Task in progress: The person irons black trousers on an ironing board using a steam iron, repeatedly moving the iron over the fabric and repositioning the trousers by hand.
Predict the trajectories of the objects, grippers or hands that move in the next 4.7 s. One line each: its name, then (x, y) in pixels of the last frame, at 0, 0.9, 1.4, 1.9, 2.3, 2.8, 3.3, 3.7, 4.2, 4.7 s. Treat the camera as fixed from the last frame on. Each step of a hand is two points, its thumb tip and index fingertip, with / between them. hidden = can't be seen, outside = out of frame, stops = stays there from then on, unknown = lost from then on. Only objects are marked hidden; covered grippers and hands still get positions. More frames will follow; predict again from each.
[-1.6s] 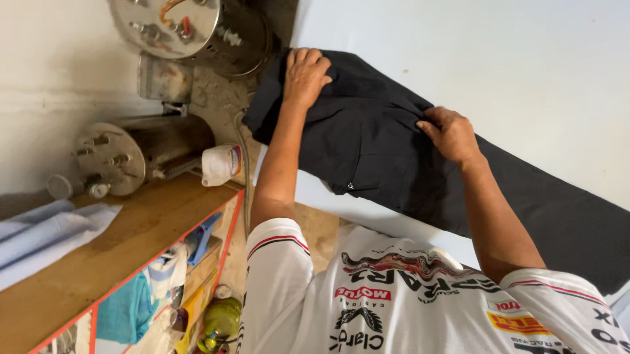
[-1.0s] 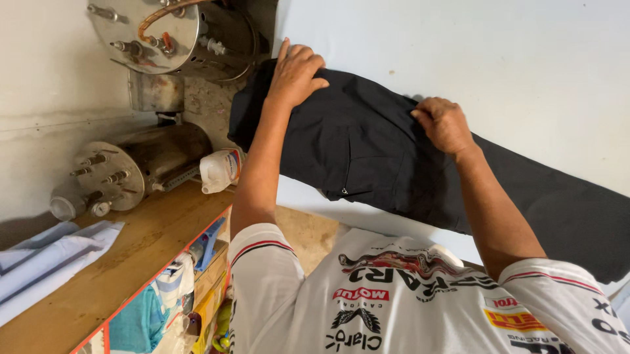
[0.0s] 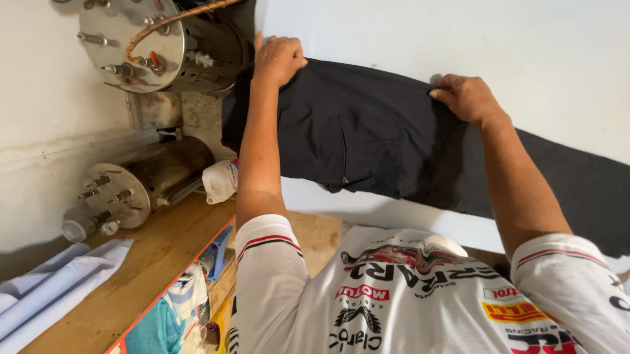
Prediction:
black trousers: (425, 149) (406, 139) (402, 138) (429, 166) (411, 164) (431, 168) (433, 172) (431, 175) (431, 170) (438, 166)
left hand: (304, 57)/(297, 60) (241, 123)/(237, 124) (240, 143)/(234, 143) (307, 159)/(283, 148) (440, 153)/(447, 138) (460, 144)/(458, 138) (461, 143)/(457, 140) (467, 144)/(461, 137) (468, 138)/(461, 134) (476, 138)/(468, 135)
right hand: (432, 92)/(440, 82) (391, 185)/(386, 163) (395, 195)/(403, 166) (443, 177)/(459, 151) (553, 181)/(568, 170) (575, 177)/(585, 175) (563, 182)/(575, 175) (580, 174)/(588, 171) (537, 219)/(551, 219) (544, 228)/(553, 235)

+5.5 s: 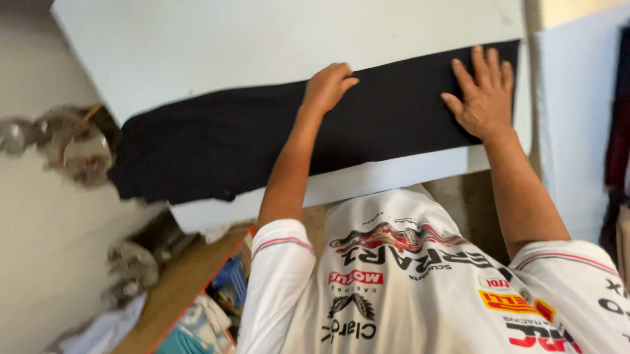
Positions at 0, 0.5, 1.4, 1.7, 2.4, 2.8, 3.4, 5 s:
black trousers: (320, 128) (282, 125) (290, 128) (280, 123) (276, 131) (267, 129) (280, 143) (280, 143)
left hand: (355, 80)/(346, 77) (228, 99)/(215, 97) (165, 102)/(147, 102) (139, 94)/(133, 105) (147, 96)/(138, 100) (207, 109)/(186, 85) (242, 120)/(225, 94) (388, 127)/(371, 92)
right hand: (450, 92)/(467, 63) (473, 47)/(476, 29) (221, 115)/(208, 95) (224, 113)/(213, 90) (206, 115)/(194, 91) (210, 114)/(200, 85) (241, 125)/(238, 91) (495, 71)/(511, 45)

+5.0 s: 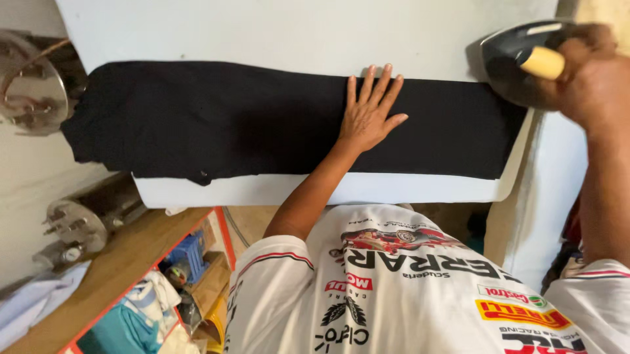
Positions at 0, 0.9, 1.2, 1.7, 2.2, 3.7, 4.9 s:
black trousers: (290, 123) (290, 123) (290, 123) (331, 112) (335, 113) (329, 100) (329, 103)
steam iron with wooden handle: (541, 64) (303, 76) (230, 56) (326, 75) (332, 73) outside outside
left hand: (405, 115)/(397, 75) (192, 77)/(176, 64) (188, 76)/(171, 62) (200, 45)/(192, 46) (205, 52)/(199, 47) (188, 59)/(183, 58) (169, 82)/(168, 78)
right hand: (526, 79)/(550, 54) (299, 74)/(306, 52) (226, 54)/(235, 32) (319, 76)/(336, 49) (326, 72)/(344, 48) outside (240, 49)/(246, 42)

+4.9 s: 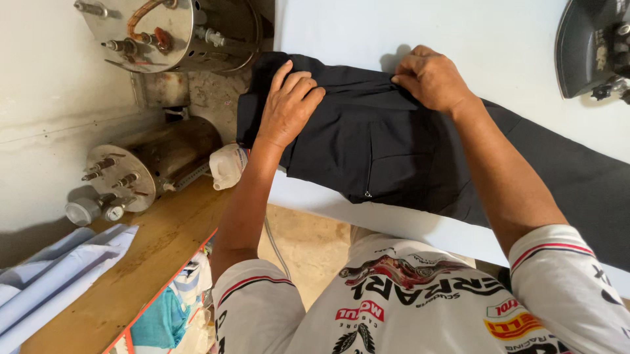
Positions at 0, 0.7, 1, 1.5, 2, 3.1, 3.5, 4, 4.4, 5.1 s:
black trousers: (448, 157) (452, 160) (453, 155) (457, 157) (459, 154) (468, 162) (465, 158) (465, 152) (454, 141) (443, 153)
left hand: (318, 95)/(322, 92) (298, 94)/(270, 72) (299, 99)/(289, 96) (289, 92)/(279, 62) (321, 47)/(313, 45) (332, 84)/(327, 70) (326, 51)/(317, 41) (326, 40)/(313, 33) (264, 136)/(254, 133) (258, 141)/(262, 131)
right hand: (396, 79)/(402, 73) (430, 110)/(442, 83) (444, 92)/(449, 90) (434, 96)/(442, 84) (437, 78)/(442, 72) (456, 102)/(464, 96) (449, 83)/(456, 74) (446, 76)/(457, 71) (448, 69)/(456, 64) (438, 64)/(447, 59)

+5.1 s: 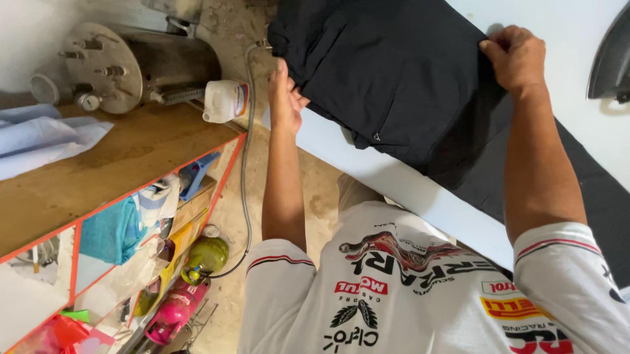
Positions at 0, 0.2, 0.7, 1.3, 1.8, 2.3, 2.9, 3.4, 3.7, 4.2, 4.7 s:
black trousers: (468, 133) (470, 127) (478, 138) (486, 130) (496, 142) (507, 148) (500, 167) (493, 173) (476, 167) (476, 174) (464, 146)
left hand: (285, 63)/(290, 57) (304, 43)/(300, 41) (291, 56)/(285, 62) outside outside outside (499, 155)/(525, 123) (489, 171)/(513, 144) (488, 222)/(512, 195) (460, 224)/(484, 203) (436, 210)/(454, 192)
right hand: (489, 43)/(498, 41) (493, 44)/(502, 39) (492, 50)/(503, 48) (499, 47)/(510, 45) (529, 72)/(542, 69) (534, 70)/(549, 65) (529, 177)/(560, 159) (611, 275)/(628, 278) (575, 269)/(578, 275) (552, 272)/(560, 279) (559, 265)/(557, 270)

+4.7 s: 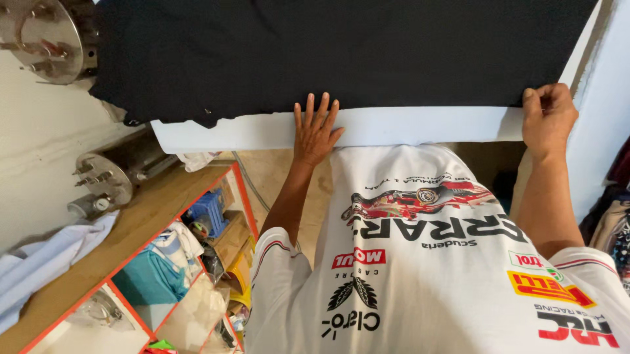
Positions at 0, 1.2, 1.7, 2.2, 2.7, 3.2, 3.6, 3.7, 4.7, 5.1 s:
black trousers: (320, 54) (319, 58) (312, 57) (318, 59) (314, 60) (314, 65) stops
left hand: (344, 129)/(336, 101) (351, 131)/(344, 106) (352, 134)/(345, 104) (356, 138)/(353, 106) (354, 137)/(351, 107) (363, 133)/(358, 102) (380, 102)/(378, 67) (383, 104)/(380, 66) (356, 74)/(341, 33) (248, 38)/(218, 7)
right hand: (531, 94)/(535, 101) (533, 69)/(538, 73) (547, 19)/(553, 9) (572, 8)/(577, 8) (505, 101)/(517, 103) (486, 93)/(501, 75) (407, 79)/(419, 46) (461, 53)/(491, 18) (509, 22)/(524, 7) outside

